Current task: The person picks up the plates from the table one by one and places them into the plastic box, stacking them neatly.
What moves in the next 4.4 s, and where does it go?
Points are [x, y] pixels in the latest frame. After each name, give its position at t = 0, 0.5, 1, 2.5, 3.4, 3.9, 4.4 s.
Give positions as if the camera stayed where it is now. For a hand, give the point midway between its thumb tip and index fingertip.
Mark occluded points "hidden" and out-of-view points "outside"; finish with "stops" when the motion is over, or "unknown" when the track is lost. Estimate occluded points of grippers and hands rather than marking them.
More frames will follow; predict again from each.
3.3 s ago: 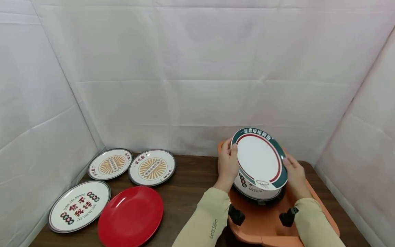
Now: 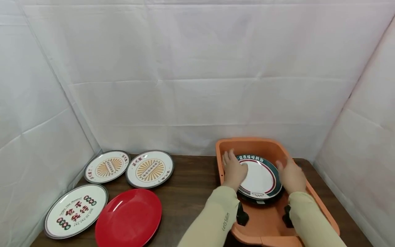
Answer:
orange plastic box: [273, 199] [273, 199] [271, 196] [215, 194] [212, 192] stops
left hand: [238, 154] [248, 221] [238, 231] [183, 229] [186, 221] unknown

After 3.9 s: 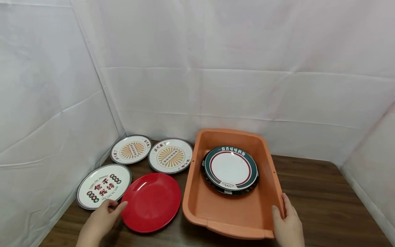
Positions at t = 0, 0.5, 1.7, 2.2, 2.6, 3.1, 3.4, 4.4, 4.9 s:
red plate: [151, 202] [152, 202] [146, 189] [184, 191] [212, 201] [220, 204] [224, 205] [229, 199] [235, 185]
right hand: [278, 194] [278, 194] [288, 190] [273, 185] [259, 186] [256, 190] [256, 189] [261, 183] [268, 172]

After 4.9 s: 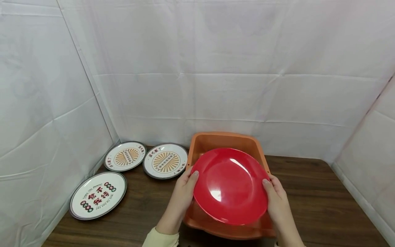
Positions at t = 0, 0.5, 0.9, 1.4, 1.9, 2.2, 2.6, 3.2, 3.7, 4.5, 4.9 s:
red plate: [230, 186] [234, 162] [233, 152] [231, 149] [229, 155] [228, 157] [226, 161] [227, 165] [227, 166] stops
left hand: [200, 165] [203, 143] [205, 137] [205, 138] [206, 146] [205, 151] [204, 158] stops
right hand: [262, 172] [264, 153] [264, 143] [258, 142] [255, 150] [252, 153] [250, 159] [249, 163] [248, 167] [247, 169] [246, 170]

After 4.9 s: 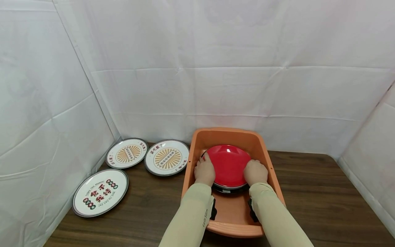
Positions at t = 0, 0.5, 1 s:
left hand: [208, 157] [210, 157] [217, 131]
right hand: [249, 167] [249, 163] [249, 135]

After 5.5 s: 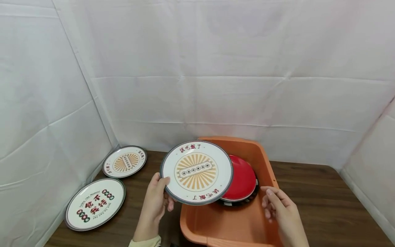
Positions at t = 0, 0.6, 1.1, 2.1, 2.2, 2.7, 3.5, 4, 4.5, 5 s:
white plate with orange sunburst: hidden [224, 189] [232, 197] [239, 191] [239, 190] [236, 170] [233, 154] [232, 156] [230, 162] [231, 169]

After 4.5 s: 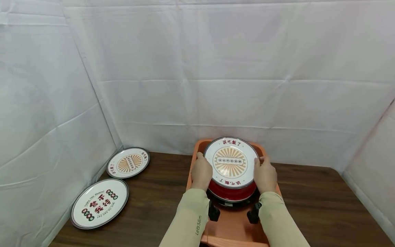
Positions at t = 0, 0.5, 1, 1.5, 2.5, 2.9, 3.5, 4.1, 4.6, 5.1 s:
white plate with orange sunburst: [231, 162] [232, 168] [231, 174] stops
left hand: [205, 155] [207, 165] [208, 170] [209, 166] [211, 166] [211, 163] [209, 149] [91, 200] [83, 222] [87, 221]
right hand: [258, 157] [257, 161] [256, 169] [254, 173] [253, 174] [253, 171] [258, 154] [295, 190] [283, 200] [278, 195]

